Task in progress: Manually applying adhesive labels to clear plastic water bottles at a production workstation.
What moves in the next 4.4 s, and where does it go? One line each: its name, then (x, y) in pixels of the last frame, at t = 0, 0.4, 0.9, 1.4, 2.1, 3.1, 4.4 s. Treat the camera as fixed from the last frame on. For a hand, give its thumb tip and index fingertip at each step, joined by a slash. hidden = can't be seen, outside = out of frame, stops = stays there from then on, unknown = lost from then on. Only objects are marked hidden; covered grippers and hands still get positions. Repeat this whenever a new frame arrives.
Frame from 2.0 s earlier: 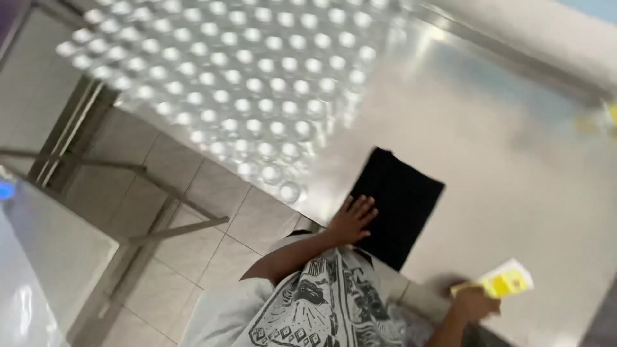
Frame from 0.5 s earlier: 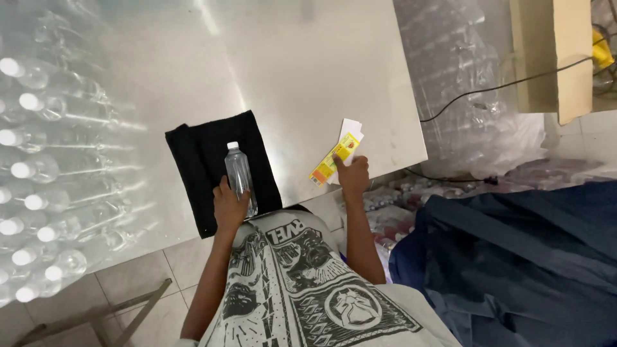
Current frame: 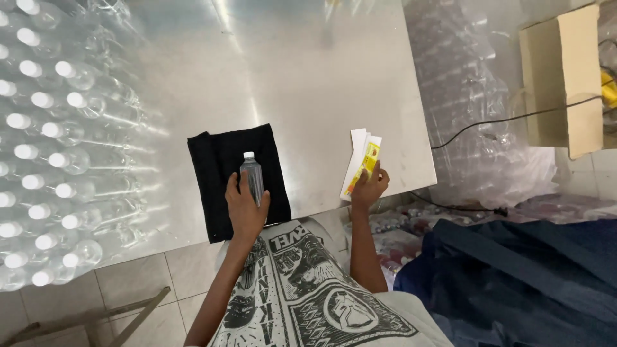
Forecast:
yellow adhesive label: hidden (337, 152) (203, 187) (192, 193) (155, 212) (110, 224) (204, 193)
left hand: (265, 191)/(243, 170) (260, 196)/(261, 184) (206, 190)/(209, 197) (213, 201)/(209, 191) (191, 214)/(185, 205) (98, 250)/(104, 241) (160, 188)/(166, 184)
right hand: (366, 168)/(381, 160) (340, 165)/(343, 164) (216, 207)/(225, 184) (216, 210)/(218, 200) (196, 210)/(194, 205) (174, 160)/(177, 158) (230, 200)/(225, 198)

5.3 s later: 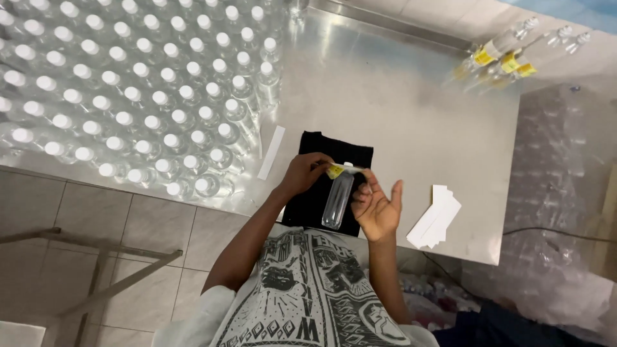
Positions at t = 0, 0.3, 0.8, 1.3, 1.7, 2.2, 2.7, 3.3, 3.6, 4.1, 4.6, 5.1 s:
clear water bottle with white cap: (338, 197) (338, 197) (338, 197) (338, 197) (338, 197) (338, 197) (338, 197) (338, 197) (338, 197) (338, 197) (339, 194) (357, 167)
yellow adhesive label: (341, 170) (351, 172) (343, 154) (357, 193) (348, 205) (337, 212) (337, 214) (337, 214) (338, 214) (328, 208) (329, 209) (330, 173)
left hand: (331, 164)/(334, 161) (336, 177)/(339, 172) (344, 179)/(346, 170) (333, 199)/(343, 187) (323, 203)/(321, 195) (314, 210)/(311, 201) (315, 212)/(312, 204) (316, 211)/(312, 203) (317, 211)/(313, 203) (316, 209)/(312, 201) (313, 205)/(306, 197) (356, 205)/(332, 174)
right hand: (402, 182)/(368, 174) (381, 179)/(398, 166) (358, 185)/(360, 186) (380, 191)/(381, 187) (375, 209)/(375, 207) (356, 221)/(358, 219) (356, 222)/(359, 220) (356, 222)/(358, 220) (356, 221)/(359, 220) (341, 198)/(336, 199) (332, 182)/(358, 168) (348, 157)/(380, 155)

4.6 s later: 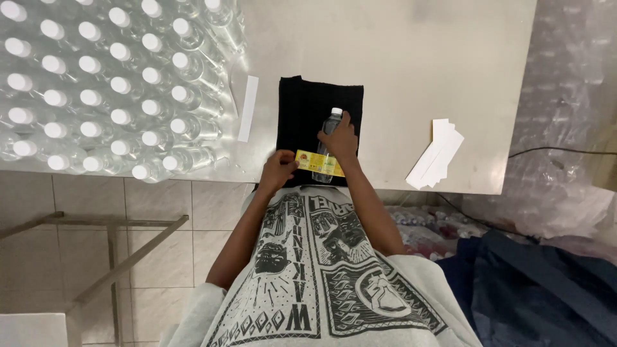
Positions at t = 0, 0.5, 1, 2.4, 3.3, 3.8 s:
clear water bottle with white cap: (329, 145) (342, 116) (333, 151) (402, 184) (442, 48) outside
yellow adhesive label: (319, 163) (318, 134) (352, 205) hidden hidden outside
left hand: (301, 161)/(293, 153) (345, 161)/(313, 130) (280, 117)/(322, 102) (405, 217)/(398, 182) (460, 47)/(447, 38) (350, 89)/(342, 76)
right hand: (319, 133)/(347, 112) (329, 106)/(367, 97) (314, 155)/(337, 113) (374, 159)/(397, 140) (380, 99)/(406, 64) outside

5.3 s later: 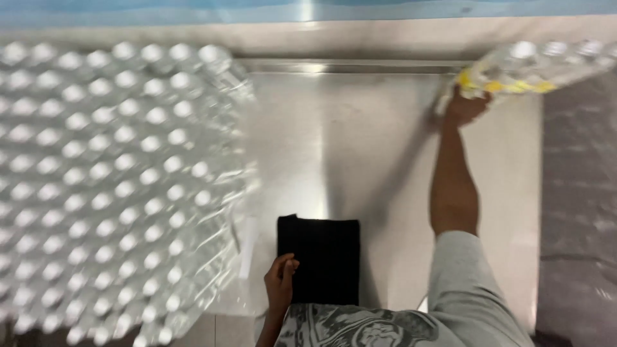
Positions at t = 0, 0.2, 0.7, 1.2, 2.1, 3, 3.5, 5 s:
clear water bottle with white cap: (482, 73) (478, 80) (467, 98) (454, 122) stops
clear water bottle with white cap: hidden hidden (165, 326) (219, 316) (303, 294) (299, 290) stops
stack of white-backed labels: (423, 306) (423, 306) (423, 306) (423, 306) (436, 288) (430, 302) stops
yellow adhesive label: (467, 79) (464, 84) (458, 100) (450, 121) stops
yellow adhesive label: hidden hidden hidden hidden hidden (246, 333) outside outside
left hand: (288, 262)/(293, 255) (237, 291)/(256, 286) (191, 304)/(163, 320) (239, 320)/(220, 301) (301, 300)/(288, 280) outside/(264, 324) outside outside
right hand: (459, 78)/(492, 90) (413, 127)/(432, 123) (199, 303)/(192, 288) (222, 332)/(230, 295) (432, 296)/(452, 300) outside/(278, 346) outside/(276, 346) (259, 253)/(259, 251)

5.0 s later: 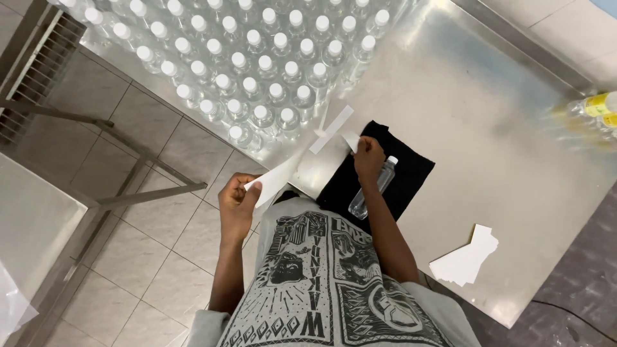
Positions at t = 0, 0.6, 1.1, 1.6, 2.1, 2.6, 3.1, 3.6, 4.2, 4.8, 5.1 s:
yellow adhesive label: (273, 180) (333, 184) (344, 184) (334, 188) (247, 193) (345, 185) (385, 188) (375, 205) (371, 206) stops
white backing paper strip: (349, 141) (328, 140) stops
white backing paper strip: hidden hidden hidden (345, 179) (329, 113) (291, 154) stops
left hand: (257, 186)/(256, 185) (329, 181)/(326, 172) (333, 181)/(335, 175) (335, 186)/(337, 182) (257, 184)/(257, 182) (319, 206)/(319, 209) (353, 179)/(353, 172) (351, 194)/(352, 174) (347, 196)/(350, 180) stops
right hand: (364, 138)/(360, 138) (345, 170)/(340, 167) (350, 181)/(347, 171) (356, 173)/(351, 173) (349, 122)/(356, 112) (374, 157)/(361, 150) (418, 198)/(423, 194) (395, 218)/(403, 213) (389, 219)/(398, 213) stops

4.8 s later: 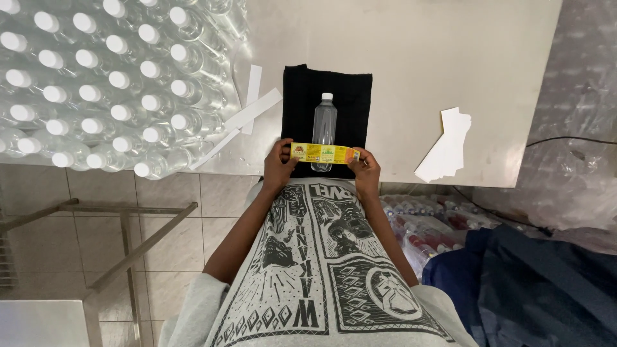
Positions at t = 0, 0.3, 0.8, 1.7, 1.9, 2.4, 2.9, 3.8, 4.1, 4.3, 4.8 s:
clear water bottle with white cap: (324, 132) (324, 132) (324, 132) (321, 130) (325, 127) (327, 111) (307, 147) (319, 116) (344, 134) (355, 145) (388, 97)
yellow adhesive label: (325, 154) (325, 154) (327, 154) (316, 150) (320, 148) (306, 145) (308, 180) (355, 120) (361, 145) hidden hidden
left hand: (297, 158)/(291, 140) (296, 158)/(290, 141) (303, 158)/(293, 141) (299, 156)/(278, 138) (307, 175)/(287, 150) (325, 154)/(289, 117) (257, 113)/(286, 86) (312, 97)/(292, 87) (367, 134)/(353, 113) (383, 154)/(377, 139) (420, 92)/(426, 85)
right hand: (348, 156)/(354, 147) (348, 157)/(354, 147) (346, 155)/(370, 139) (306, 116)/(336, 100) (308, 111)/(344, 94) (305, 106)/(351, 86) (289, 155)/(312, 108) (318, 152)/(354, 127) (330, 141)/(357, 115) (340, 147)/(359, 121) (363, 121)/(374, 104)

